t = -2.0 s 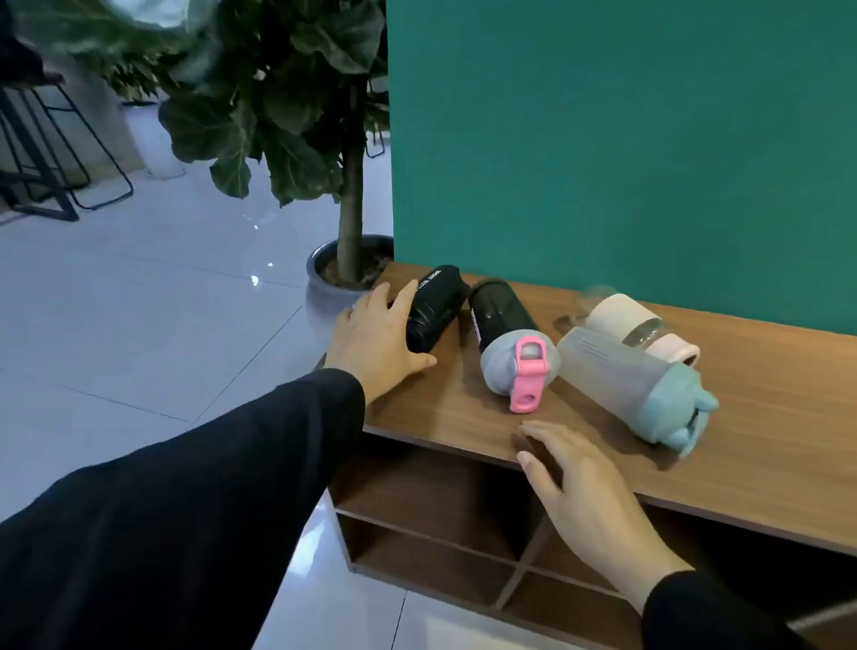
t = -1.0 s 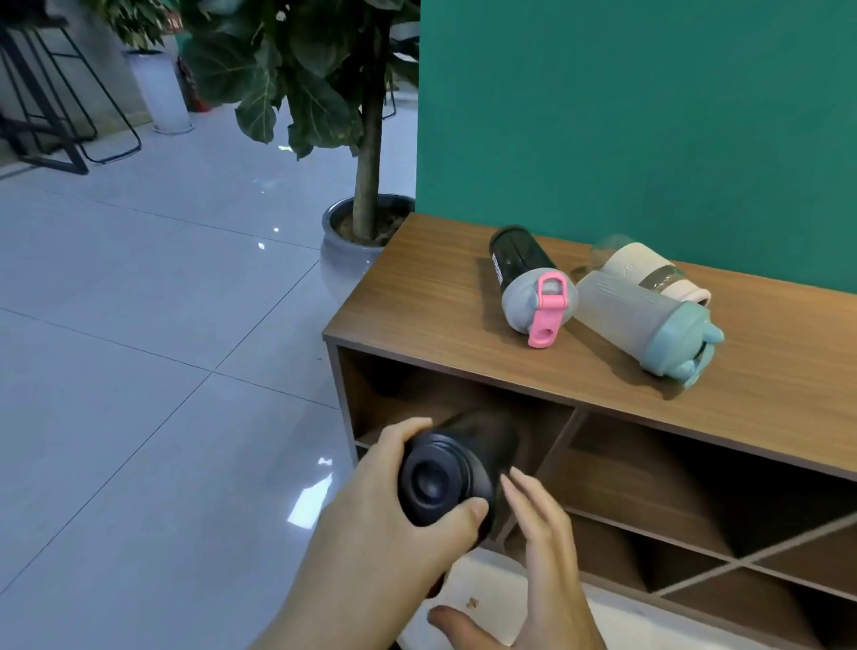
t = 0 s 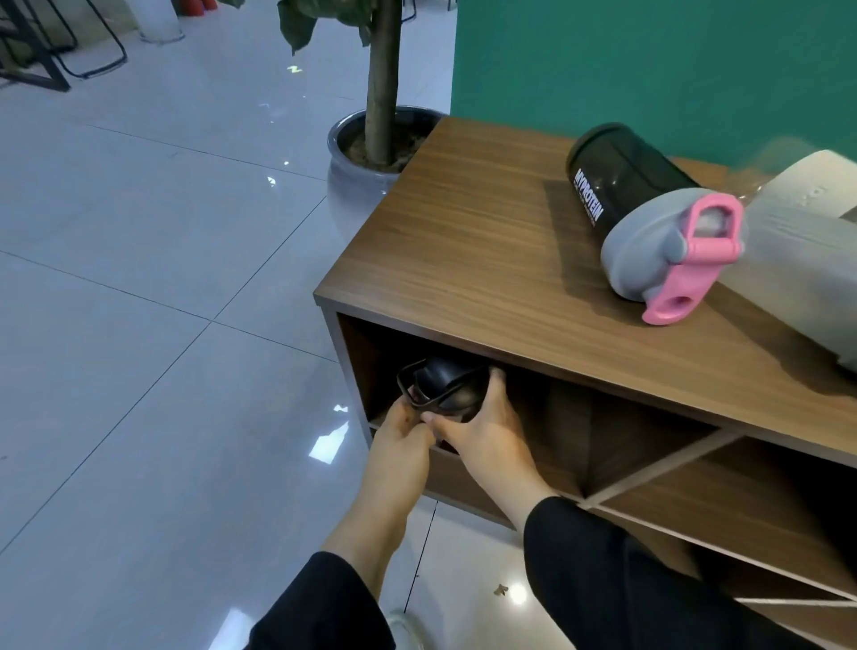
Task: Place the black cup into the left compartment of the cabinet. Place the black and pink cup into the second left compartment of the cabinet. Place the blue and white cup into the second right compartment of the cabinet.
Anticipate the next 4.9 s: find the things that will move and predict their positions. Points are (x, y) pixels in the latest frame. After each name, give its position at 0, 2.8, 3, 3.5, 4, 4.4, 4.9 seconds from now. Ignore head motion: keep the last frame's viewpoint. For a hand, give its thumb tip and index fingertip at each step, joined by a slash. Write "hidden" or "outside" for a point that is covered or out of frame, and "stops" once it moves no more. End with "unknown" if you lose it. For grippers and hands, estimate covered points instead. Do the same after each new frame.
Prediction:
black shaker cup with gray and pink lid: (649, 221) (553, 431) (547, 418) stops
frosted white shaker cup with blue lid: (795, 275) (795, 275) (795, 275) (795, 275) (795, 275) (847, 283) outside
left hand: (428, 430)/(439, 390) (499, 464)/(491, 456) (498, 458)/(498, 449) (505, 454)/(507, 447) (539, 473)/(547, 476) (542, 494)/(550, 499) (694, 557)/(735, 584)
right hand: (425, 417)/(481, 360) (516, 454)/(558, 420) (513, 433)/(557, 402) (526, 471)/(566, 436) outside outside unknown

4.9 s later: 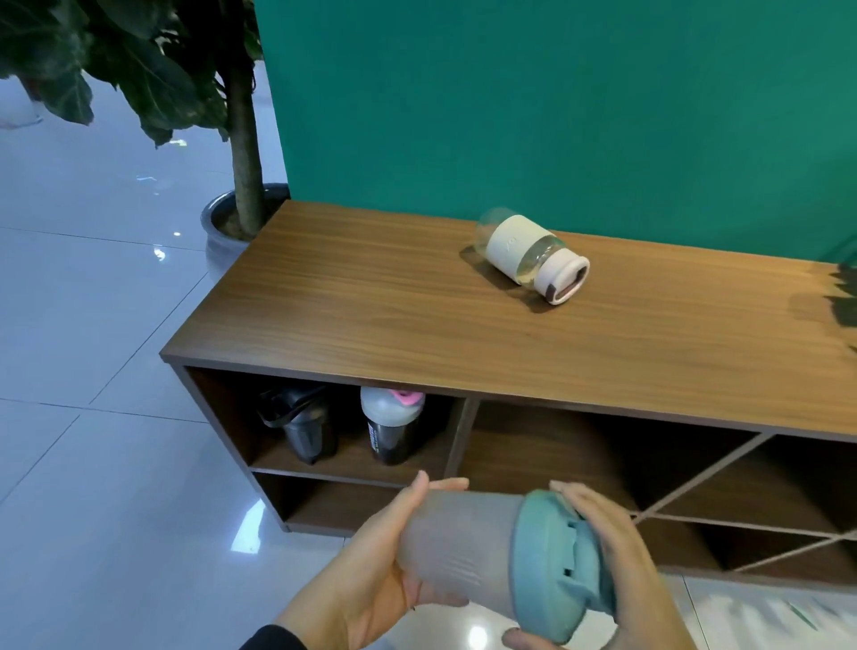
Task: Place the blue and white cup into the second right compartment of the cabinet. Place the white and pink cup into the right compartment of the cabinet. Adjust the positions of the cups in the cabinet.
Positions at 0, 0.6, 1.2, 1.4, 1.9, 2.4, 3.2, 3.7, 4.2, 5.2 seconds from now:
frosted white shaker cup with blue lid: (502, 556) (537, 468) (505, 437) stops
glass cup with white sleeve and pale pink lid: (530, 255) (530, 255) (530, 255) (530, 255) (530, 255) (532, 253) (592, 538) (609, 457) (595, 443) (602, 445)
left hand: (431, 478)/(475, 496) (451, 487)/(443, 500) (447, 486)/(452, 497) (444, 485)/(449, 496) (419, 479)/(433, 490) (422, 476)/(436, 489) (508, 485)/(549, 501) (522, 508)/(526, 520) (509, 514)/(515, 526) (604, 473)/(583, 426)

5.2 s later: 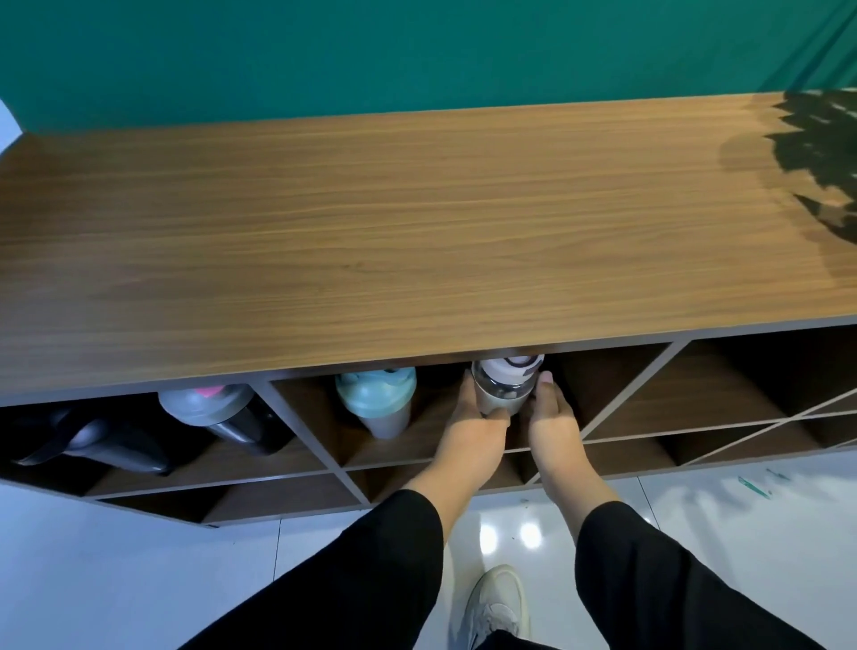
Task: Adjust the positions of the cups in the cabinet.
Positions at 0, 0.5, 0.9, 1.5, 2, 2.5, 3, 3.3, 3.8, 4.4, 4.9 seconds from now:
black shaker cup with gray and pink lid: (225, 414) (225, 414) (225, 414) (225, 414) (225, 414) (225, 414) (225, 414) (230, 406) (240, 409) stops
frosted white shaker cup with blue lid: (379, 401) (379, 401) (379, 401) (380, 400) (395, 398) stops
left hand: (505, 418)/(483, 363) (514, 413)/(494, 368) (433, 478)/(433, 457) (393, 450)/(359, 402) (391, 440)/(376, 395) (368, 505)/(377, 485) (214, 483)/(189, 448) (213, 458)/(185, 409) (215, 452)/(207, 404) (102, 501)/(118, 477) (102, 471)/(108, 432)
right hand: (542, 371)/(530, 373) (553, 379)/(537, 377) (520, 451)/(513, 457) (421, 413)/(408, 381) (425, 428)/(420, 390) (436, 461)/(425, 470) (227, 483)/(270, 416) (250, 441)/(285, 387) (259, 463)/(290, 402) (220, 517)/(230, 474) (132, 492)/(155, 426)

